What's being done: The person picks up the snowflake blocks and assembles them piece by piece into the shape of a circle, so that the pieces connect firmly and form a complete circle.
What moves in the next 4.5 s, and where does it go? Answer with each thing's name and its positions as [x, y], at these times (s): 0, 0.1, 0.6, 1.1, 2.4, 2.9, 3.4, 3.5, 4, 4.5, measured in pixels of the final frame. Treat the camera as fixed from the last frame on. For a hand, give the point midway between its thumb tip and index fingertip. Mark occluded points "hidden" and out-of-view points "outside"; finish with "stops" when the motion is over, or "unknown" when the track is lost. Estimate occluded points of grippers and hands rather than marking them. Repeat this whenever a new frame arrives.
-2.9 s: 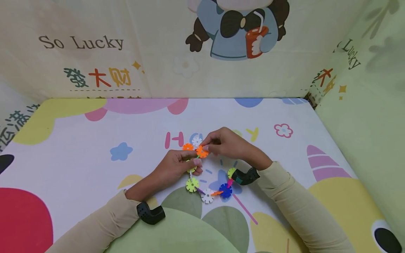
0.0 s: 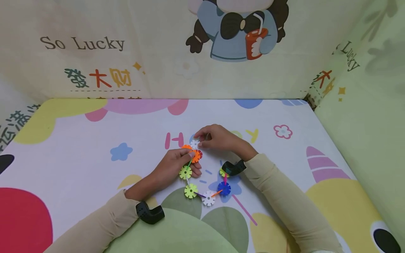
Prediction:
white snowflake block: [195, 144] [195, 144] [196, 146] [197, 144] [206, 142] [203, 146] [200, 148] stops
right hand: [196, 143] [196, 143] [197, 147] [198, 145] [207, 143] [205, 146] [203, 150] stops

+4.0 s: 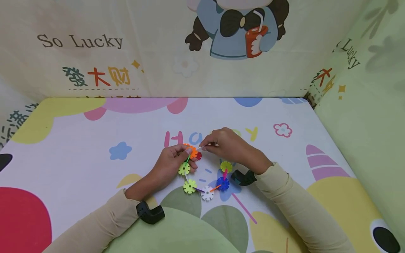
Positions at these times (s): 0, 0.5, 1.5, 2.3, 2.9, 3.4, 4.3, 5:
orange snowflake block: [192, 153] [193, 153] [193, 155] [192, 155] [187, 155] [178, 163] [179, 167] [179, 167]
white snowflake block: [199, 148] [198, 149] [197, 151] [196, 151] [194, 150] [185, 155] stops
right hand: [202, 150] [201, 151] [201, 153] [199, 152] [201, 150] [196, 152] [201, 155] [198, 158]

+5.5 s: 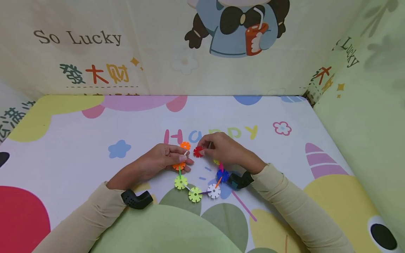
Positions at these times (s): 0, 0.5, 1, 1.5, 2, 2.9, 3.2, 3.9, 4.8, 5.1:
multicolored snowflake block chain: [214, 191] [218, 187] [219, 186] [219, 188] [219, 189] [218, 188] [218, 188] [218, 182] [216, 187] [215, 186]
orange snowflake block: [179, 164] [181, 164] [182, 165] [182, 168] [182, 167] [179, 169] [178, 174] [176, 177] stops
white snowflake block: [185, 153] [187, 153] [188, 154] [188, 157] [188, 157] [184, 160] [182, 164] [180, 166] stops
red snowflake block: [198, 152] [196, 145] [194, 147] [193, 151] [192, 150] [190, 153] [188, 157] [184, 159] stops
right hand: [199, 151] [197, 144] [194, 146] [194, 149] [192, 149] [198, 143] [198, 142] [190, 142] [184, 147] [185, 148]

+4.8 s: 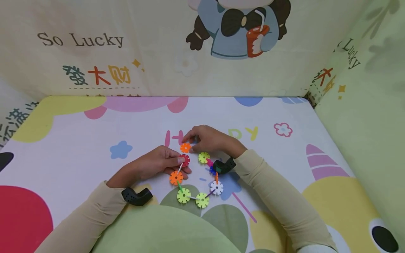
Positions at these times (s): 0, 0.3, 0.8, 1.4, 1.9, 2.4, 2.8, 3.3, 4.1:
orange snowflake block: [185, 148] [185, 148] [188, 147] [192, 146] [196, 147] [196, 150] [194, 152] [191, 155] [190, 156]
right hand: [185, 148] [186, 149] [188, 148] [194, 148] [198, 148] [199, 151] [196, 154] [194, 156] [193, 158]

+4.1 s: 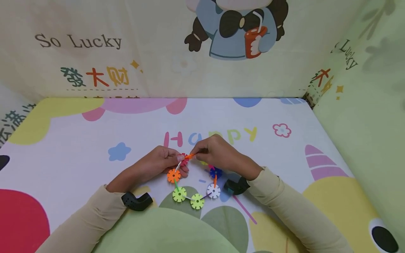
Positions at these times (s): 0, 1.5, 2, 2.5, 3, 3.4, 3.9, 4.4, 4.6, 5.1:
multicolored snowflake block chain: [213, 190] [214, 189] [215, 187] [214, 188] [215, 188] [216, 188] [216, 186] [213, 176] [213, 176] [215, 168]
orange snowflake block: [173, 176] [174, 175] [175, 176] [175, 177] [175, 177] [176, 178] [176, 177] [172, 169] [172, 168] [179, 154]
white snowflake block: [178, 166] [179, 165] [179, 166] [180, 167] [180, 168] [181, 168] [181, 167] [176, 159] [176, 158] [183, 146]
red snowflake block: [184, 159] [185, 158] [185, 158] [186, 160] [186, 161] [187, 161] [186, 161] [182, 153] [182, 152] [188, 140]
orange snowflake block: [189, 157] [192, 155] [192, 156] [193, 157] [192, 159] [194, 159] [192, 159] [188, 149] [189, 148] [196, 139]
left hand: [183, 164] [184, 162] [184, 162] [185, 164] [186, 165] [186, 166] [187, 164] [182, 155] [182, 154] [179, 147]
right hand: [192, 159] [205, 155] [204, 152] [202, 153] [201, 155] [199, 156] [199, 154] [203, 146] [202, 153] [209, 146]

